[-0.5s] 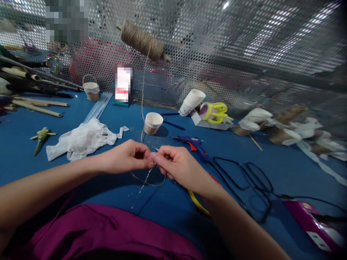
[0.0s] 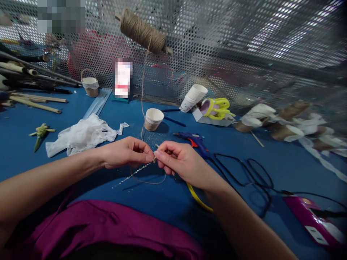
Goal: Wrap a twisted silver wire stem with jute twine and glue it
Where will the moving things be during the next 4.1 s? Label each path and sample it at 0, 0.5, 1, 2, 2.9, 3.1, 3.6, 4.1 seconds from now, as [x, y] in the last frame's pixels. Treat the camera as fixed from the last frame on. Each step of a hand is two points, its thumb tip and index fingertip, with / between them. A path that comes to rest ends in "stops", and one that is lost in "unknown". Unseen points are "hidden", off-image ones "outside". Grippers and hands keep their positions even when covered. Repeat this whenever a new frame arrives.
right hand: [154, 152]/[157, 161] [154, 156]/[156, 162] [155, 155]/[158, 161] [153, 155]/[158, 163] [154, 158]/[158, 164] [155, 159]/[158, 165] [156, 162]/[158, 168] [155, 158]/[158, 164]

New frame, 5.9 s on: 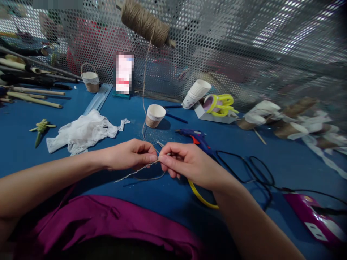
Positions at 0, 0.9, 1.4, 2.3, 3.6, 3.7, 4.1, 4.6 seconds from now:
twisted silver wire stem: [142, 169] [143, 168] [148, 166] [145, 170] [143, 167] [143, 166] [148, 150] [152, 147]
jute twine strand: [143, 131] [143, 131] [143, 131] [143, 131] [143, 131] [144, 131] [144, 125] [145, 123]
left hand: [160, 157]/[152, 163] [159, 155]/[151, 161] [158, 156]/[154, 160] [158, 163]/[153, 166] [160, 157]/[153, 161] [159, 155]/[153, 159] [154, 138]/[150, 142] [152, 138]/[149, 139]
right hand: [157, 158]/[162, 165] [157, 155]/[161, 161] [158, 150]/[163, 161] [158, 157]/[161, 164] [158, 155]/[161, 162] [158, 151]/[161, 158] [144, 155]/[150, 156] [148, 151]/[150, 155]

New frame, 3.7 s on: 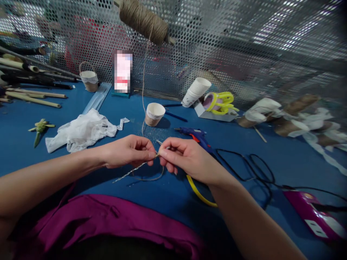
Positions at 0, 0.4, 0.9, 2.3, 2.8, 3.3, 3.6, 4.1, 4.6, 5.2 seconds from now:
twisted silver wire stem: [142, 165] [148, 149] [151, 146] [150, 147] stops
jute twine strand: [143, 129] [143, 124] [144, 122] [144, 122] [143, 126] stops
left hand: [158, 153]/[152, 157] [154, 137]/[149, 140] [151, 137]/[148, 138] [153, 136]/[148, 139] [153, 141]/[148, 143] stops
right hand: [157, 149]/[160, 156] [143, 154]/[150, 154] [147, 150]/[149, 154] [146, 148]/[148, 154] [145, 147]/[149, 152] [146, 146]/[147, 152] [147, 146]/[148, 153] [147, 146]/[148, 152] [144, 150]/[149, 154] [146, 147]/[147, 152]

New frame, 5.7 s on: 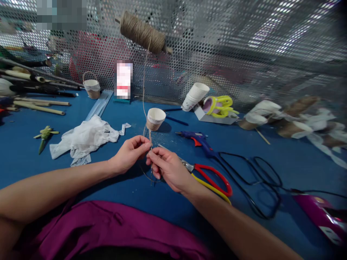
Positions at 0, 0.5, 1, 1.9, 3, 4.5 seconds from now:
twisted silver wire stem: [152, 154] [152, 152] [153, 153] [153, 153] [148, 143] [147, 158]
left hand: [154, 144]/[149, 146] [154, 143]/[149, 145] [155, 144]/[150, 147] [155, 144]/[150, 146] [146, 130]/[142, 133] [144, 146]/[143, 151]
right hand: [148, 152]/[148, 158] [149, 152]/[149, 157] [150, 152]/[154, 158] [151, 150]/[150, 156] [150, 150]/[154, 150] [146, 162]/[148, 168]

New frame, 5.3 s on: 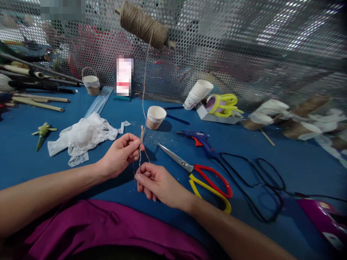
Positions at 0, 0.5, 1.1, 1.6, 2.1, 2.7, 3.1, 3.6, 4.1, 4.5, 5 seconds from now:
twisted silver wire stem: [140, 157] [144, 159] [146, 157] stops
left hand: [142, 140]/[138, 143] [149, 146]/[144, 150] [146, 144]/[143, 149] [149, 146]/[144, 152] [149, 149]/[144, 152] [149, 149]/[145, 152] [149, 150]/[144, 153] [149, 151]/[145, 154] [147, 150]/[145, 153] [144, 148]/[142, 152] [147, 149]/[145, 153]
right hand: [135, 175]/[138, 180] [137, 166]/[144, 169] [143, 163]/[147, 167] [142, 164]/[147, 164] [144, 160]/[146, 166] [145, 158]/[146, 164] [144, 159]/[144, 165] [146, 159]/[148, 165] stops

